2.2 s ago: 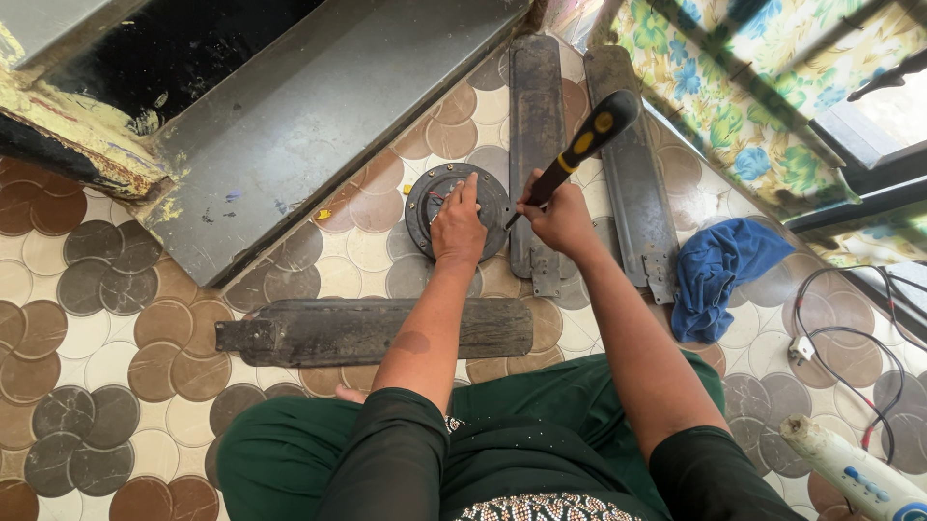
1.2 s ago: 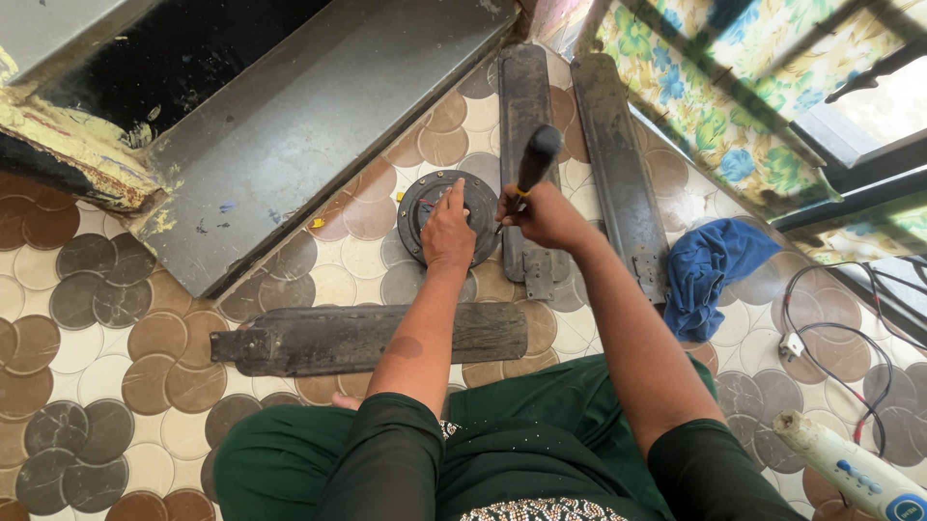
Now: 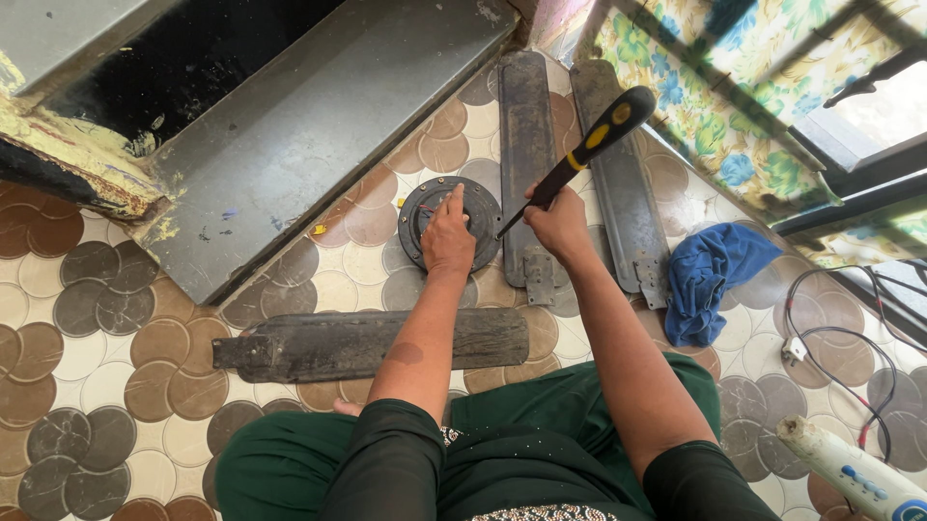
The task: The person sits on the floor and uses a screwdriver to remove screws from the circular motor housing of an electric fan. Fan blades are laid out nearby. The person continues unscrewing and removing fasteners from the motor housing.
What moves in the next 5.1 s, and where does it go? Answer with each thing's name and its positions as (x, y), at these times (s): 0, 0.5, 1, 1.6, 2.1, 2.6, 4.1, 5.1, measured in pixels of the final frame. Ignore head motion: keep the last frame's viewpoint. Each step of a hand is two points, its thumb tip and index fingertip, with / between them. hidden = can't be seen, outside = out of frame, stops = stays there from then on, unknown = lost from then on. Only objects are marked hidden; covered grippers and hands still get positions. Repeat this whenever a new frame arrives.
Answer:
long screwdriver with black and yellow handle: (561, 175) (552, 179) (552, 186) (558, 179) (553, 186) (551, 185) (517, 265) (505, 269)
right hand: (525, 208)/(531, 197) (516, 198)/(527, 199) (519, 209)/(525, 201) (521, 191)/(526, 199) (517, 198)/(525, 205) (516, 198)/(523, 205) (502, 270)/(506, 288) (500, 240)/(500, 234)

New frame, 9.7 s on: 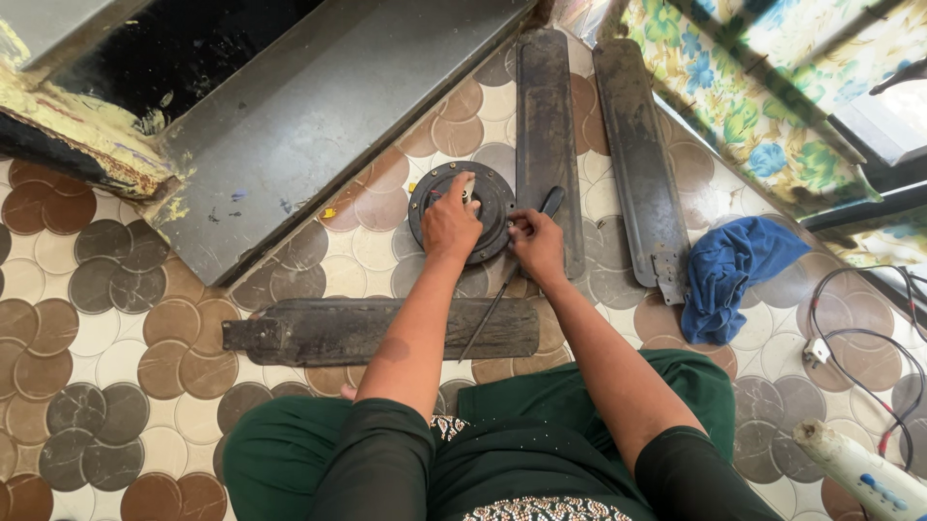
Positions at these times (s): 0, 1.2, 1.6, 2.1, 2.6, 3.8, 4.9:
long screwdriver with black and yellow handle: (519, 256) (519, 256) (519, 256) (519, 256) (519, 256) (528, 256) (632, 162)
left hand: (474, 207)/(469, 177) (474, 206)/(467, 174) (475, 207)/(466, 174) (473, 207)/(469, 174) (473, 199)/(464, 168) (482, 249)/(469, 210) (495, 208)/(458, 187)
right hand: (510, 231)/(514, 220) (509, 231)/(517, 219) (509, 230)/(513, 219) (537, 217)/(540, 212) (595, 237)/(600, 231) (557, 231)/(542, 219) (584, 180)/(603, 153)

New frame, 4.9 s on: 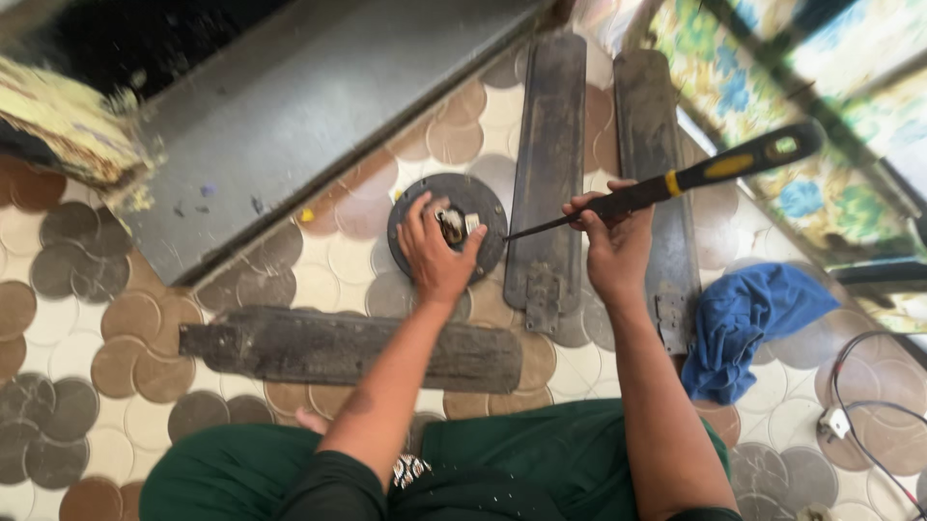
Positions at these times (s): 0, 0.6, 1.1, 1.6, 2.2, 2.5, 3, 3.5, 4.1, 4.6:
long screwdriver with black and yellow handle: (645, 192) (609, 185) (588, 176) (569, 182) (565, 170) (584, 177) (611, 187) (596, 175) (567, 184) (572, 188)
left hand: (485, 226)/(445, 198) (497, 223)/(462, 200) (499, 223)/(464, 197) (499, 225)/(467, 190) stops
right hand: (586, 210)/(612, 182) (570, 194)/(588, 172) (550, 182)/(565, 168) (538, 196)/(546, 186) (532, 190)/(536, 183) (547, 195)/(550, 185) (562, 199)/(566, 191) (553, 194)/(560, 189) (548, 205)/(547, 194) (530, 191)/(550, 197)

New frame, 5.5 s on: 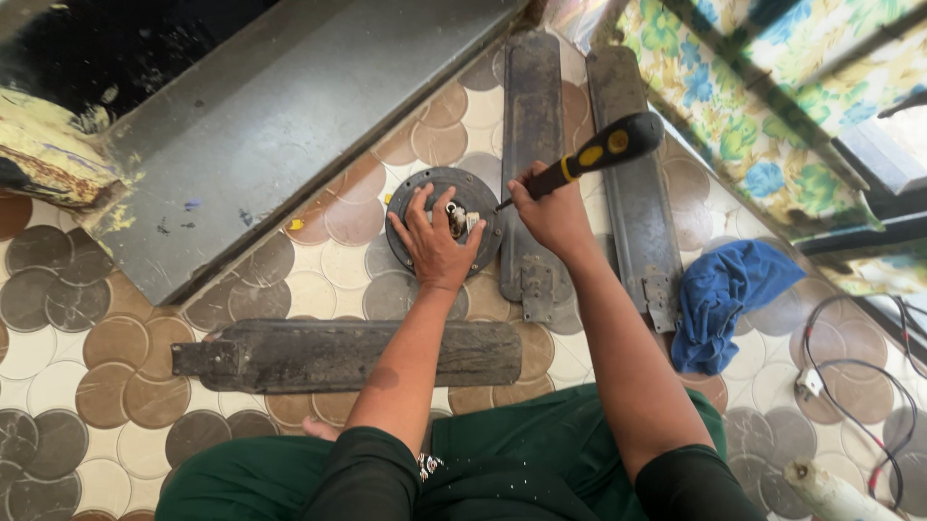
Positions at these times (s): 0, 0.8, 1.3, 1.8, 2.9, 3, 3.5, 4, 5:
long screwdriver with black and yellow handle: (550, 178) (583, 161) (567, 157) (605, 131) (569, 160) (553, 170) (552, 176) (527, 207) (630, 146)
right hand: (511, 187)/(520, 190) (525, 196)/(524, 190) (517, 201)/(514, 195) (522, 183)/(530, 179) (510, 195)/(517, 192) (506, 199)/(514, 195) (507, 208)/(512, 202) (515, 216)/(505, 212) (533, 185)/(544, 180)

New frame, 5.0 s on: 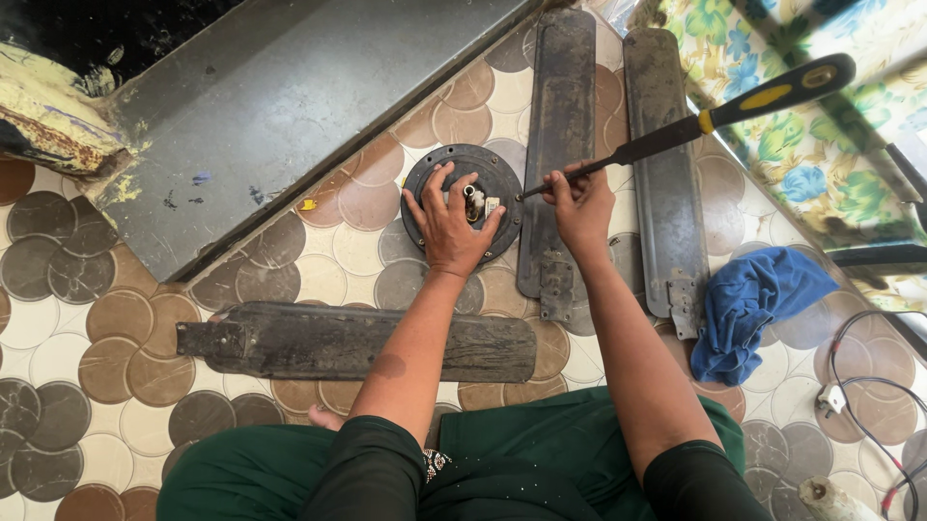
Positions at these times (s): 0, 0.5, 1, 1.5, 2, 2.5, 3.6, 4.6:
long screwdriver with black and yellow handle: (663, 139) (601, 142) (573, 162) (576, 126) (550, 183) (598, 163) (596, 159) (564, 178)
left hand: (501, 211)/(473, 175) (502, 210)/(474, 175) (512, 208)/(481, 155) (535, 187)/(535, 170) (474, 197)/(478, 174) (470, 193)/(466, 180) (485, 227)/(468, 197) (471, 219)/(467, 193)
right hand: (556, 174)/(568, 170) (531, 178)/(547, 173) (521, 185)/(537, 182) (530, 193)/(538, 179) (560, 203)/(566, 186) (576, 189)/(587, 182) (545, 190)/(549, 186) (526, 198)/(536, 169)

